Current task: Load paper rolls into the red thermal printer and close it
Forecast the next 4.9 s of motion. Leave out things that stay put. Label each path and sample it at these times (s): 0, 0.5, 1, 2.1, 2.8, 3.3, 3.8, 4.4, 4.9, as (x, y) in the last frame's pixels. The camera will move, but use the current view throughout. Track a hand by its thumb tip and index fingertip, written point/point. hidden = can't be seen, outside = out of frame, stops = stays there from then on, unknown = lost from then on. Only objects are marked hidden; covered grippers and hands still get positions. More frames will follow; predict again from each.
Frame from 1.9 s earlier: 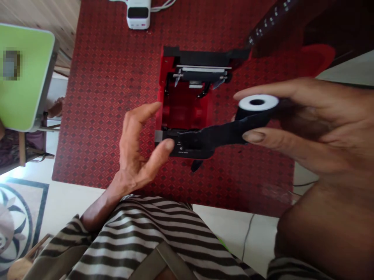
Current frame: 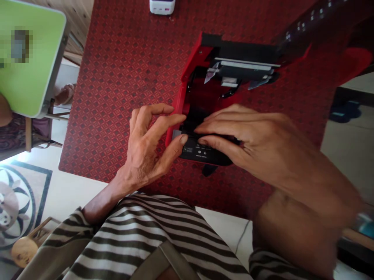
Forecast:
black paper roll with white end and narrow core: (196, 121) (206, 120) (204, 119) (204, 119) (204, 119) (204, 119) (204, 119) (198, 113) (206, 116)
black and red thermal printer lid: (243, 58) (243, 58) (243, 58) (214, 102) (244, 55) stops
left hand: (184, 137)/(188, 120) (197, 133)/(202, 123) (193, 136)/(199, 144) (178, 121)/(177, 88) (183, 137)/(179, 104) (179, 136)/(176, 105) (182, 133)/(174, 108) (182, 137)/(177, 109) (181, 137)/(177, 108)
right hand: (202, 134)/(190, 140) (212, 130)/(201, 142) (290, 70)/(277, 10) (240, 145)/(223, 128) (256, 158)/(268, 131) (247, 160)/(271, 140) (253, 144)/(252, 134) (186, 116)/(190, 119) (199, 119)/(197, 120)

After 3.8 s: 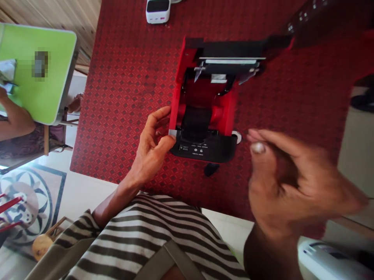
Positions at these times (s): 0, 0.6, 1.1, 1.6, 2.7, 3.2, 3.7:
black paper roll with white end and narrow core: (198, 117) (195, 113) (199, 116) (373, 68) (248, 99) stops
black paper roll with white end and wide core: (236, 138) (236, 138) (236, 138) (236, 138) (236, 138) (237, 139) (241, 118)
left hand: (178, 133)/(171, 110) (178, 136)/(173, 110) (177, 137)/(173, 110) (176, 136)/(171, 109) (174, 136)/(172, 108) (175, 137)/(170, 110) (199, 155)/(196, 112)
right hand: (247, 141)/(246, 130) (185, 117)/(188, 119) (196, 119)/(194, 120) (331, 79)/(339, 68) (234, 111)/(248, 92) (221, 143)/(221, 132) (238, 131)/(226, 108)

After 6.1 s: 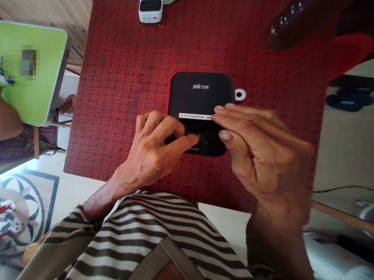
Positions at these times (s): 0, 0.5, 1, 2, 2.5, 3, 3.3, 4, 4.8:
black paper roll with white end and wide core: (191, 113) (191, 113) (191, 113) (191, 113) (191, 113) (190, 107) (193, 110) (209, 124) (226, 138)
black and red thermal printer lid: (201, 96) (201, 97) (200, 97) (218, 53) stops
left hand: (181, 136)/(196, 141) (171, 115)/(159, 85) (173, 118)/(164, 92) (172, 128)/(167, 104) (170, 130)/(166, 104) (162, 129)/(165, 107) (171, 134)/(168, 108) (169, 133)/(165, 106) (166, 137)/(165, 106)
right hand: (218, 130)/(195, 123) (217, 137)/(201, 120) (213, 138)/(200, 122) (231, 148)/(233, 131) (229, 130)/(219, 119) (183, 111)/(181, 111) (183, 115)/(184, 114) unknown

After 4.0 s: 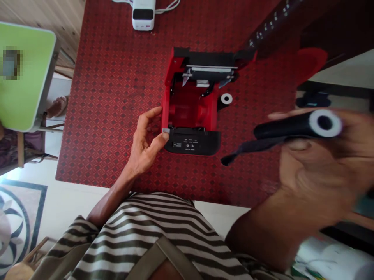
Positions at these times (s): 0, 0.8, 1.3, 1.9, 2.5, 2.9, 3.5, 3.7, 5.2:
black paper roll with white end and narrow core: (224, 101) (224, 101) (238, 98) (190, 120) (187, 113) (184, 116) (187, 115) stops
black paper roll with white end and wide core: (202, 125) (217, 139) hidden hidden hidden hidden hidden hidden hidden
black and red thermal printer lid: (210, 62) (210, 62) (210, 62) (210, 62) (210, 62) (210, 62) (210, 64) (210, 65) (194, 102)
left hand: (167, 135)/(162, 110) (164, 139)/(162, 109) (167, 137)/(161, 110) (169, 135)/(163, 111) (170, 136)/(165, 112) (169, 136)/(164, 111) (182, 82)/(178, 30) (199, 60)/(193, 41) (170, 140)/(165, 107)

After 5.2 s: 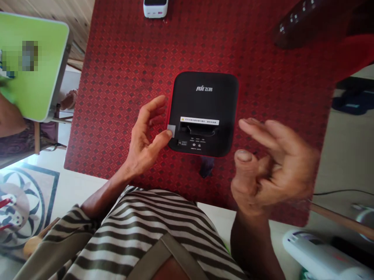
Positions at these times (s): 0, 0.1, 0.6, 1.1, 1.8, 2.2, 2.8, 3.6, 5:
black paper roll with white end and narrow core: (195, 113) (195, 113) (195, 113) (195, 113) (195, 108) (196, 108) (326, 72) (234, 95) (238, 93)
black and red thermal printer lid: (204, 98) (204, 98) (204, 98) (222, 76) (226, 53) stops
left hand: (174, 138)/(171, 102) (173, 132)/(169, 103) (173, 128)/(166, 103) (175, 129)/(168, 105) (166, 131)/(168, 108) (166, 130)/(169, 107) (164, 129)/(167, 107) stops
right hand: (228, 154)/(260, 121) (233, 152)/(266, 122) (239, 145)/(246, 126) (236, 147)/(251, 126) (189, 108)/(183, 108) (190, 110)/(183, 110) (288, 88)/(305, 63) (220, 102)/(224, 94) unknown

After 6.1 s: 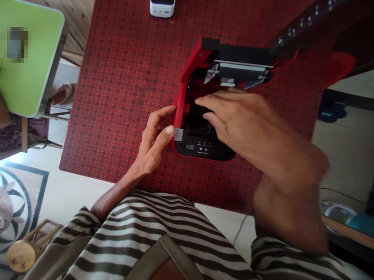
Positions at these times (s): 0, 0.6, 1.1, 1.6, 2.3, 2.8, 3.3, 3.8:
black paper roll with white end and wide core: (199, 117) (204, 120) (206, 119) (206, 126) hidden hidden hidden hidden
black and red thermal printer lid: (242, 58) (242, 58) (242, 58) (225, 86) (215, 101) (211, 101) (213, 101) (214, 99)
left hand: (171, 128)/(175, 110) (205, 156)/(203, 114) (206, 139)/(210, 142) (200, 141)/(207, 144) (184, 124)/(169, 86) (178, 122)/(173, 97) (181, 134)/(178, 105) (173, 132)/(175, 106)
right hand: (202, 116)/(192, 120) (214, 131)/(197, 142) (222, 138)/(218, 140) (253, 97)/(229, 90) (225, 139)/(208, 126) (209, 144)/(201, 128) (231, 153)/(240, 130) (233, 155)/(247, 135)

